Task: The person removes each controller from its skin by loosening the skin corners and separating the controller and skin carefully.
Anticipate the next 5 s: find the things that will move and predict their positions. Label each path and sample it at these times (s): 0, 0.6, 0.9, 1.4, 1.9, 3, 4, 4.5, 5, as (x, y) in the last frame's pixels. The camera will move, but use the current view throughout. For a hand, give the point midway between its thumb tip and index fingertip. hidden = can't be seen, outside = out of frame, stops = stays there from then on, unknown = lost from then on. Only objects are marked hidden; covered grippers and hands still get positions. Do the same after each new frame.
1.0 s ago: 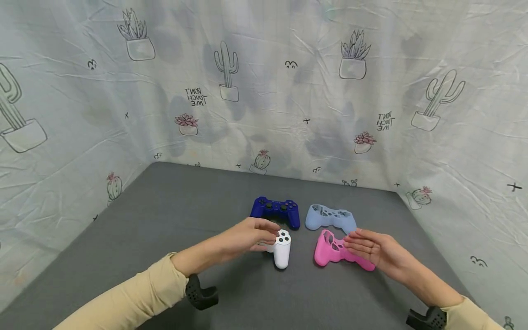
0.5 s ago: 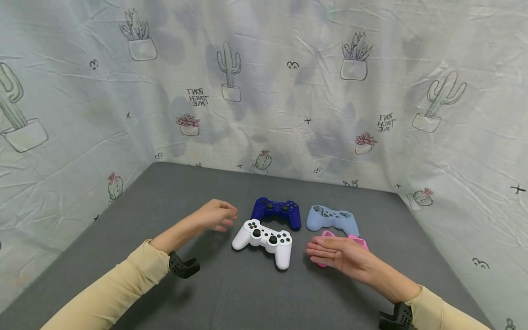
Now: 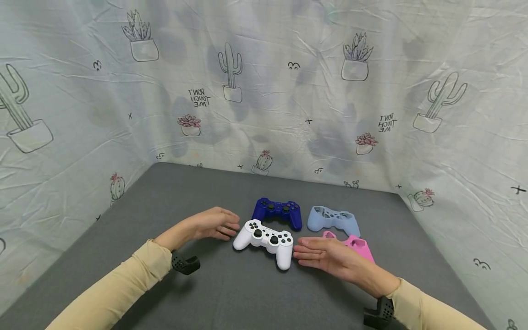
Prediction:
white game controller: (266, 238) (266, 238) (267, 238) (265, 238) (273, 239) (276, 243) stops
left hand: (235, 222) (240, 228) (241, 229) (240, 231) (245, 234) (250, 239) stops
right hand: (300, 243) (292, 245) (289, 246) (288, 245) (295, 240) (298, 246) (298, 246) (298, 245) (302, 238)

